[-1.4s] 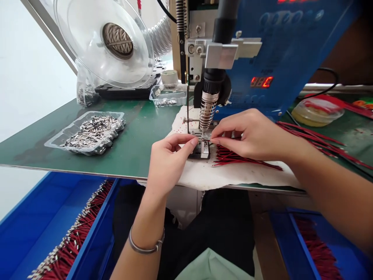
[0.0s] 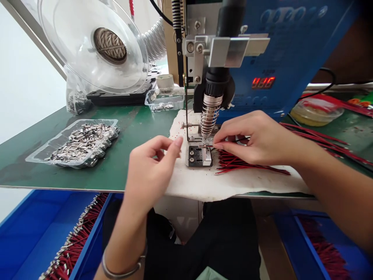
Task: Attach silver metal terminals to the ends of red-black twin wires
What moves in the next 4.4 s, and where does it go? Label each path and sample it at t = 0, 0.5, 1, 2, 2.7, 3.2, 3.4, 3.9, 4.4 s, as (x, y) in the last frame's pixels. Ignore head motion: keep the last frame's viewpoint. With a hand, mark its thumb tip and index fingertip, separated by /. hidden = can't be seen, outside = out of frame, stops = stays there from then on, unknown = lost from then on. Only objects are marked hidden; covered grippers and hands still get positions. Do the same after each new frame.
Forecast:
red-black twin wire: (239, 141) (239, 141) (238, 142) (238, 142) (236, 138) (228, 168) (228, 168) (131, 157) (136, 144)
silver metal terminal: (202, 146) (202, 146) (202, 146) (202, 146) (205, 145) (189, 165) (187, 159) (142, 119) (147, 121)
left hand: (181, 141)/(179, 158) (163, 141)/(154, 168) (161, 140)/(151, 167) (165, 142)/(152, 169) (165, 143)/(155, 169) (209, 183)/(212, 188) (211, 173)/(221, 180) (140, 136)/(131, 151) (146, 130)/(137, 139)
right hand: (218, 145)/(215, 153) (218, 144)/(217, 152) (220, 144)/(218, 152) (219, 144)/(217, 151) (218, 144)/(218, 149) (205, 168)/(207, 178) (201, 165)/(204, 173) (211, 156)/(221, 168) (209, 162)/(218, 170)

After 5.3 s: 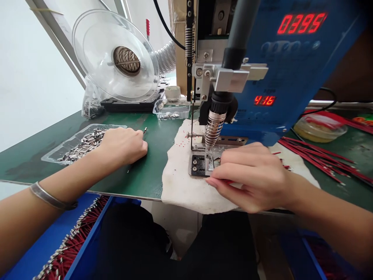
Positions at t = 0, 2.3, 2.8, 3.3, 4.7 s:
red-black twin wire: hidden hidden (251, 164) (250, 165) (239, 154)
left hand: (142, 144)/(136, 146) (94, 144)/(90, 145) (97, 142)/(90, 146) unknown
right hand: (211, 177)/(222, 187) (239, 161)/(247, 155) (237, 166)/(243, 169) (235, 162)/(237, 166) (219, 156)/(221, 162)

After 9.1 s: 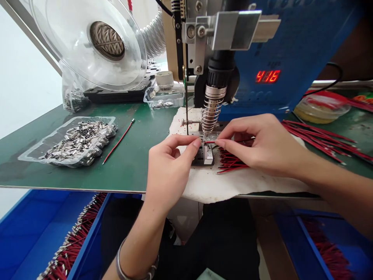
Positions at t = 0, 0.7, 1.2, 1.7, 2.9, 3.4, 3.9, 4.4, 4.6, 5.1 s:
left hand: (202, 140)/(199, 144) (202, 140)/(198, 144) (202, 140)/(199, 144) (202, 140)/(199, 144) (202, 140)/(198, 144) (202, 139)/(198, 144) (202, 140)/(199, 147) (203, 140)/(200, 145) (199, 136)/(198, 146) (192, 132)/(193, 152)

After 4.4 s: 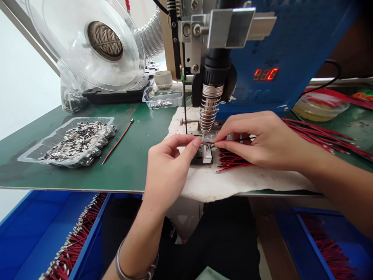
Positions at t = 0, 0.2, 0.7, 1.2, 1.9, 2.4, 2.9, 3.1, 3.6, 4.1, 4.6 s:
red-black twin wire: (238, 140) (239, 140) (238, 139) (239, 139) (238, 139) (239, 139) (244, 146) (235, 155) (142, 164) (125, 155) (125, 151)
silver metal terminal: (203, 142) (200, 143) (200, 143) (200, 143) (200, 143) (200, 143) (199, 145) (191, 156) (150, 122) (138, 127) (140, 126)
left hand: (202, 139)/(198, 144) (198, 135)/(197, 145) (190, 131)/(192, 151) (193, 131)/(192, 151) (192, 131)/(193, 152) (192, 130)/(192, 151) (231, 160)/(234, 167) (242, 161)/(245, 186) (148, 153)/(140, 171) (131, 143)/(119, 159) (126, 141)/(116, 155)
right hand: (218, 143)/(217, 148) (218, 144)/(217, 148) (220, 143)/(219, 149) (220, 142)/(217, 150) (221, 142)/(218, 150) (221, 142)/(218, 149) (221, 146)/(223, 155) (218, 157)/(221, 160) (211, 204)/(226, 198) (223, 197)/(224, 199) (219, 202)/(228, 204)

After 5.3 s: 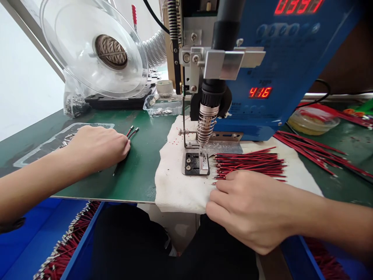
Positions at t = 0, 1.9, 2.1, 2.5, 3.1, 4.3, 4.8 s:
red-black twin wire: hidden (246, 167) (246, 167) (245, 164) (240, 153) (229, 147) (230, 151)
silver metal terminal: hidden (129, 145) (164, 136) (190, 138) (197, 149) (194, 144) (199, 149)
left hand: (127, 142)/(111, 158) (130, 146)/(123, 145) (164, 138)/(159, 138) (191, 140)/(191, 143) (196, 151)/(193, 152) (193, 143)/(191, 147) (199, 148)/(195, 153)
right hand: (224, 218)/(226, 219) (237, 170)/(243, 169) (239, 172)/(244, 172) (240, 165)/(243, 170) (223, 150)/(226, 156) (217, 151)/(213, 154) (215, 153)/(216, 158)

